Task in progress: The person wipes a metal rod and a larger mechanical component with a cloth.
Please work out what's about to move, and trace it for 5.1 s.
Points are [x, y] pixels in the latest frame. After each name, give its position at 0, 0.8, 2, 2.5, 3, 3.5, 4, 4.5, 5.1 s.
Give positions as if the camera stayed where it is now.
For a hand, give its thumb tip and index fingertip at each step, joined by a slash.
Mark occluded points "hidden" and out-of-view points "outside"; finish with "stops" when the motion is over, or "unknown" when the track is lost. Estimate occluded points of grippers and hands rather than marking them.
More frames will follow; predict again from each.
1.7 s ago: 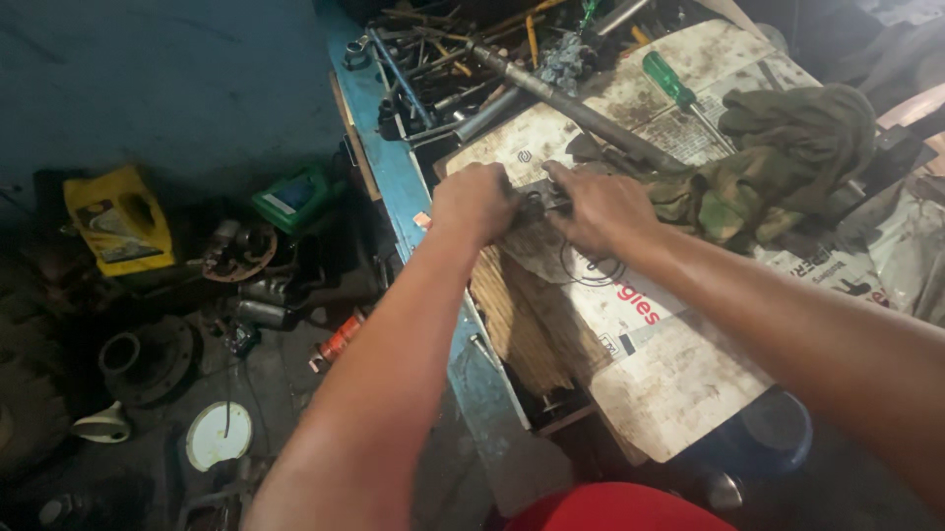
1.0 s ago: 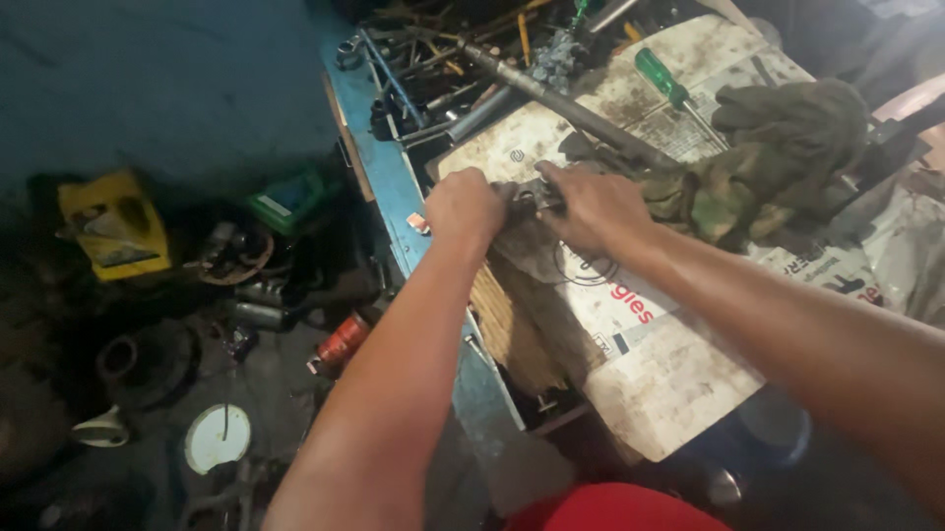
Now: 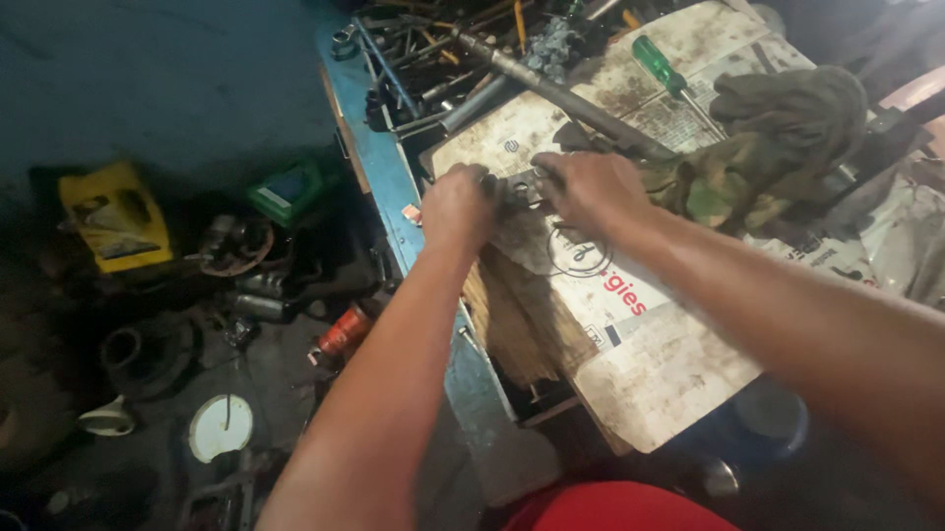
right hand: [541, 186]/[537, 160] [525, 184]/[565, 180] [538, 196]/[541, 175] [533, 200]/[545, 184] [528, 189]/[553, 184] [530, 196]/[566, 189] [525, 200]/[556, 189] [531, 201]/[556, 182] [524, 203]/[555, 194]

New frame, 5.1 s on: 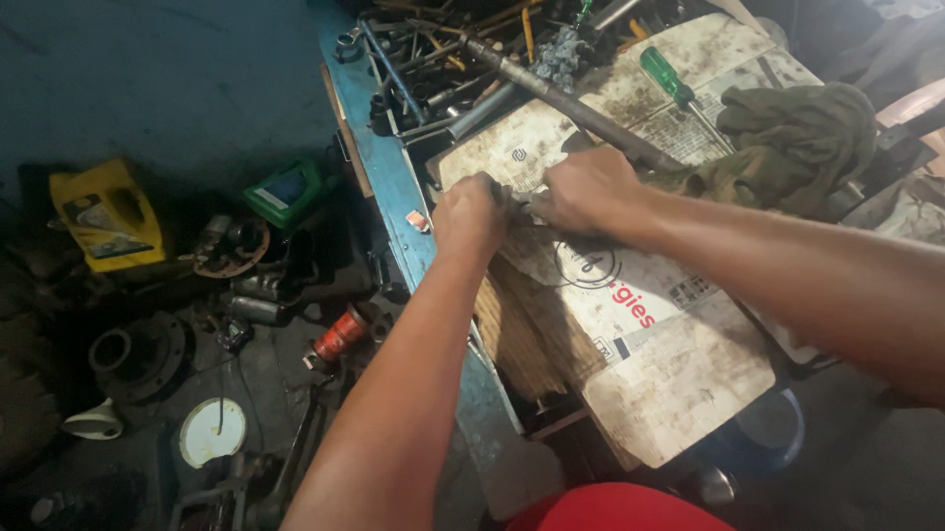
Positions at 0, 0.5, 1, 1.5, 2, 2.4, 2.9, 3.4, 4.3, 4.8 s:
right hand: [533, 210]/[564, 202] [530, 212]/[575, 205] [538, 217]/[568, 203] [541, 217]/[578, 205] [540, 224]/[560, 202] [528, 215]/[555, 205] [552, 210]/[562, 189] [562, 210]/[574, 188] [558, 219]/[580, 202] [547, 226]/[574, 217]

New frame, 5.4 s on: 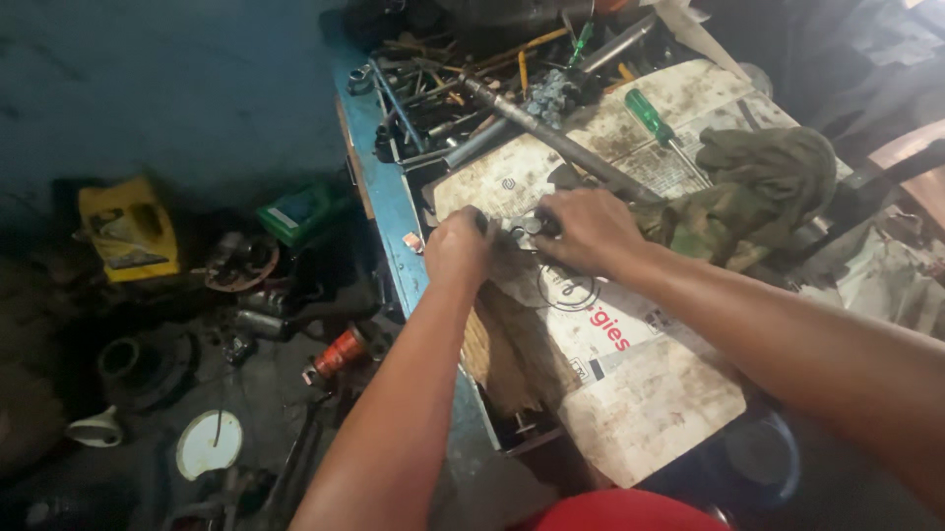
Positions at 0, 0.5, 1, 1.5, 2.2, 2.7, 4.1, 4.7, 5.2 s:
left hand: [496, 222]/[477, 223] [498, 225]/[484, 227] [500, 217]/[476, 224] [506, 222]/[495, 217] [499, 219]/[472, 218] [501, 209]/[480, 216] [501, 218]/[480, 212] [492, 211]/[483, 210] [512, 204]/[480, 209]

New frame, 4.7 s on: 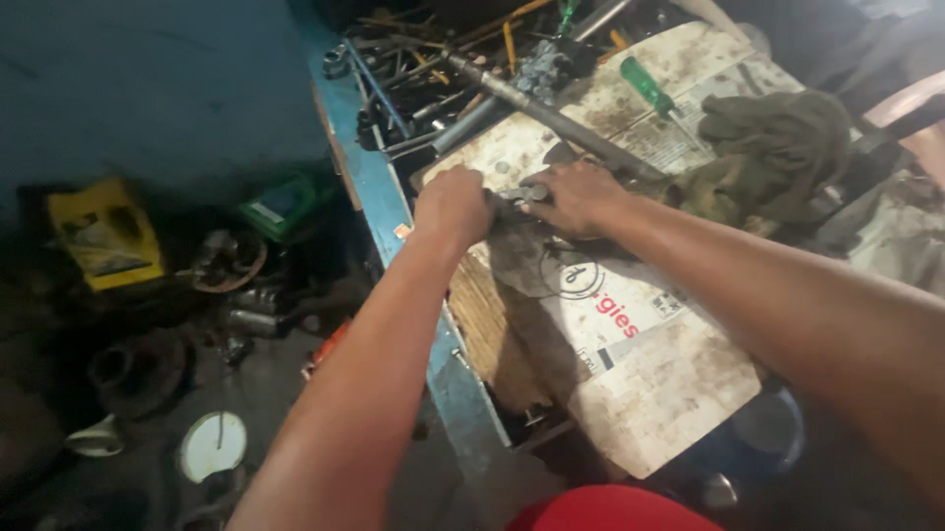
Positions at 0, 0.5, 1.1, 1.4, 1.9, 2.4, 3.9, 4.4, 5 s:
dark metal mechanical component: [517, 198] [521, 198] [518, 198] [518, 198] [519, 196] [509, 205] [500, 214] stops
left hand: [486, 197]/[476, 196] [506, 188]/[472, 196] [494, 203]/[477, 202] [499, 203]/[473, 202] [503, 197]/[481, 197] [469, 188]/[448, 198] [487, 203]/[474, 210] [483, 210]/[483, 218] [477, 211]/[489, 217]
right hand: [524, 212]/[524, 183] [528, 212]/[528, 184] [525, 212]/[525, 181] [525, 211]/[527, 179] [531, 211]/[525, 182] [529, 215]/[523, 180] [490, 220]/[519, 212] [481, 215]/[529, 213] [485, 211]/[526, 213]

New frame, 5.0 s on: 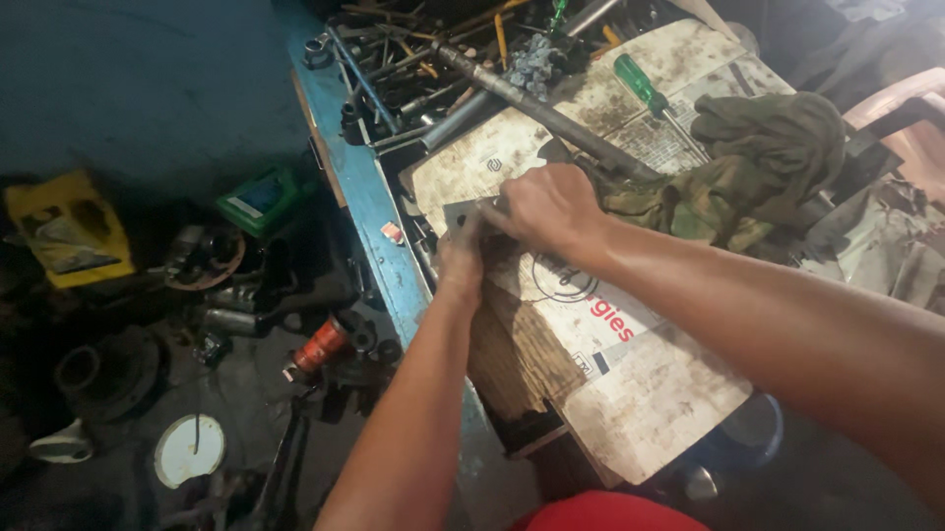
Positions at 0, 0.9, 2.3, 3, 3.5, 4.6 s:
dark metal mechanical component: [495, 214] [515, 223] [518, 236] [548, 233] stops
olive green cloth: [746, 167] [747, 172] [758, 147] [762, 168] [779, 140] [744, 104]
short metal rod: hidden hidden [604, 175] [636, 138] [643, 104] [506, 158]
left hand: [474, 208]/[485, 214] [452, 216]/[468, 217] [483, 232]/[441, 247] [586, 200]/[579, 190] [621, 161]/[600, 165] [492, 168]/[493, 194]
right hand: [484, 208]/[525, 210] [619, 202]/[609, 176] [625, 206]/[630, 180] [656, 145]/[649, 151] [648, 136]/[644, 124] [765, 4]/[752, 12]

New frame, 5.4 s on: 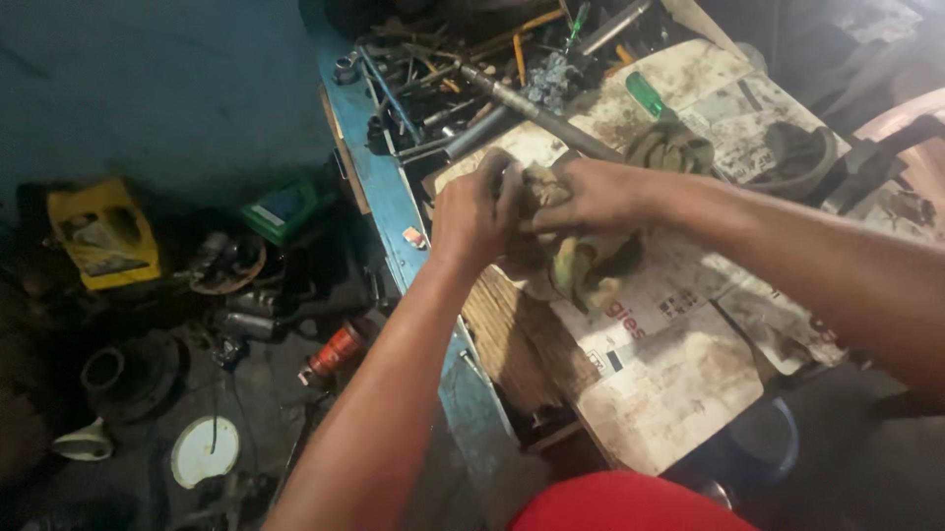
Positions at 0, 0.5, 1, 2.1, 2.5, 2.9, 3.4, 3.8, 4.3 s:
olive green cloth: [594, 236] [597, 221] [599, 227] [611, 205] [631, 192] [643, 201] [637, 232] [635, 248] [643, 270]
short metal rod: hidden hidden hidden [556, 156] [538, 167] [594, 163] hidden hidden hidden
left hand: [521, 168]/[514, 171] [506, 180]/[519, 204] [528, 182]/[528, 133] [515, 127]/[520, 106] [521, 163]/[539, 162] [566, 135]/[553, 119] [607, 136]/[606, 129] [575, 176]/[564, 171] [564, 197]/[556, 202]
right hand: [538, 226]/[545, 222] [538, 195]/[521, 179] [543, 209]/[541, 209] [601, 136]/[586, 151] [636, 165]/[620, 134] [637, 136]/[613, 142] [626, 190]/[605, 165] [628, 230]/[613, 207] [629, 238]/[602, 204]

